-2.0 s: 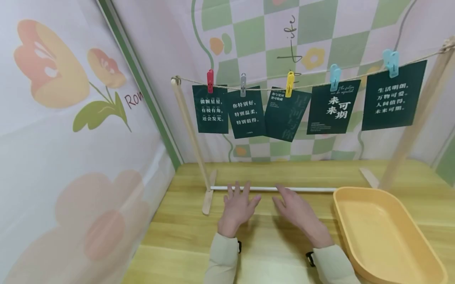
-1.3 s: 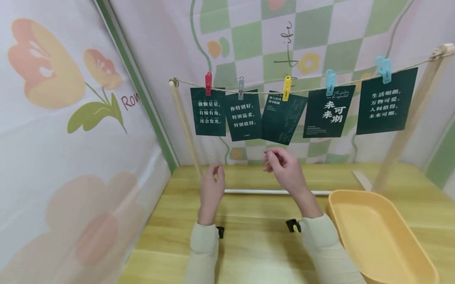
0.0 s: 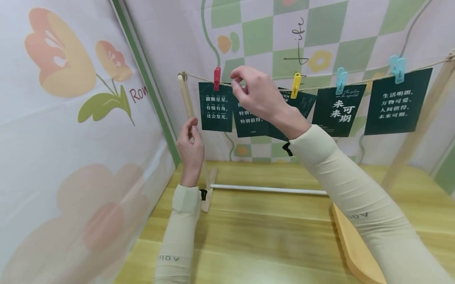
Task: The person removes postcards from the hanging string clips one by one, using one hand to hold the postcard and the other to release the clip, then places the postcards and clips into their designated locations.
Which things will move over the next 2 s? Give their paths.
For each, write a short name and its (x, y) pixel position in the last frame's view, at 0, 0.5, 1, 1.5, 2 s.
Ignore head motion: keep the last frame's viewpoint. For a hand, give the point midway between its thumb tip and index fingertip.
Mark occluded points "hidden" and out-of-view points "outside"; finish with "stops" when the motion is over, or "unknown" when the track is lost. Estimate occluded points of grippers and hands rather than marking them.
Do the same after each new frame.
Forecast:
left hand: (206, 121) (206, 113) (211, 110) (212, 111) (215, 114)
right hand: (241, 81) (230, 76) (229, 69) (225, 72) (220, 75)

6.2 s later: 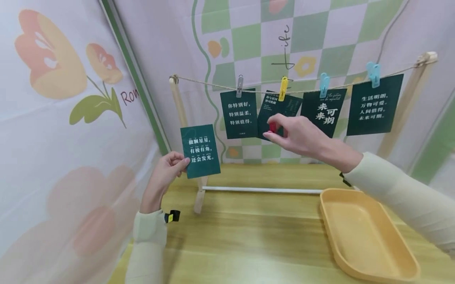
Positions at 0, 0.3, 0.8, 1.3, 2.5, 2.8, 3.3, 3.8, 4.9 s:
dark green postcard with three text lines and pinyin: (200, 151) (196, 156) (200, 166) (197, 176) (206, 199) (207, 205) (211, 220) (213, 232) (215, 234)
red clothespin: (273, 127) (281, 138) (295, 149) (308, 162) (338, 194) (338, 201) (340, 208) (338, 210) (337, 212)
left hand: (197, 160) (194, 167) (196, 175) (194, 184) (203, 206) (205, 211) (208, 223) (210, 234) (211, 240)
right hand: (277, 131) (284, 145) (297, 155) (311, 168) (344, 202) (349, 211) (351, 217) stops

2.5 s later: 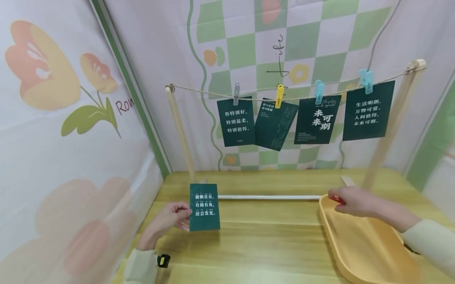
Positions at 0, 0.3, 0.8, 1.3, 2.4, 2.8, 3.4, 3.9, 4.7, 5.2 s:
dark green postcard with three text lines and pinyin: (205, 207) (206, 213) (211, 228) (212, 241) stops
red clothespin: (337, 199) (337, 206) (339, 213) (337, 214) (336, 217) (341, 220) stops
left hand: (201, 214) (203, 219) (207, 232) (209, 243) (210, 248) (210, 246) (212, 223) (214, 198) (218, 166) (223, 154)
right hand: (342, 206) (347, 214) (349, 220) (349, 221) (348, 222) (346, 214) (335, 177) (328, 138) (321, 107) (303, 93)

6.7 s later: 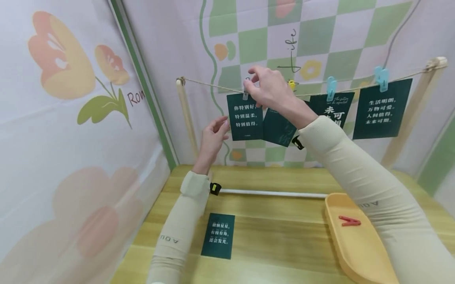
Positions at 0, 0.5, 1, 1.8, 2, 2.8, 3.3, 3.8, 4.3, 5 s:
dark green postcard with three text lines and small signature: (245, 117) (246, 116) (246, 118) (246, 119) (246, 120) (244, 124) (239, 128) (240, 135) (231, 151) (227, 171)
gray clothespin: (246, 89) (247, 89) (246, 90) (244, 91) (245, 86) (255, 84) (269, 98) (282, 110) (296, 130) (310, 149)
left hand: (238, 119) (242, 122) (242, 123) (242, 125) (242, 125) (240, 132) (237, 138) (236, 146) (229, 162) (223, 178)
right hand: (255, 76) (255, 79) (253, 83) (252, 86) (255, 81) (263, 83) (277, 96) (290, 108) (304, 129) (317, 149)

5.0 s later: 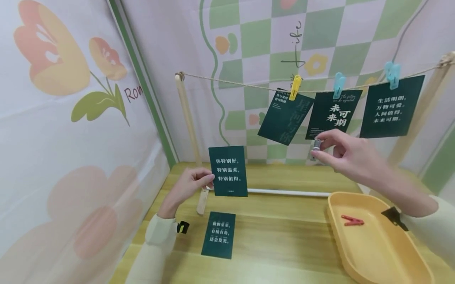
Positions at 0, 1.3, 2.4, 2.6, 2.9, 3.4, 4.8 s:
dark green postcard with three text lines and small signature: (228, 171) (221, 203) (217, 228) (218, 229) (218, 231) (219, 232) (217, 234)
gray clothespin: (315, 149) (339, 198) hidden hidden hidden hidden hidden
left hand: (224, 178) (217, 208) (214, 229) (216, 230) (216, 231) stops
right hand: (323, 150) (343, 197) (362, 226) stops

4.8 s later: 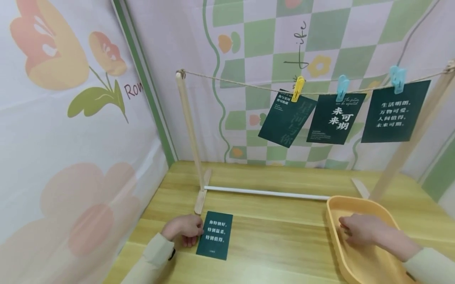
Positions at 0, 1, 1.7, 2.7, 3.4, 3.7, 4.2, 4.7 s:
left hand: (212, 234) (220, 208) (231, 185) (245, 168) (259, 147) (261, 139) (265, 132) (274, 127)
right hand: (358, 233) (342, 185) (343, 147) (333, 95) (315, 77) (314, 76) (308, 75) (304, 80)

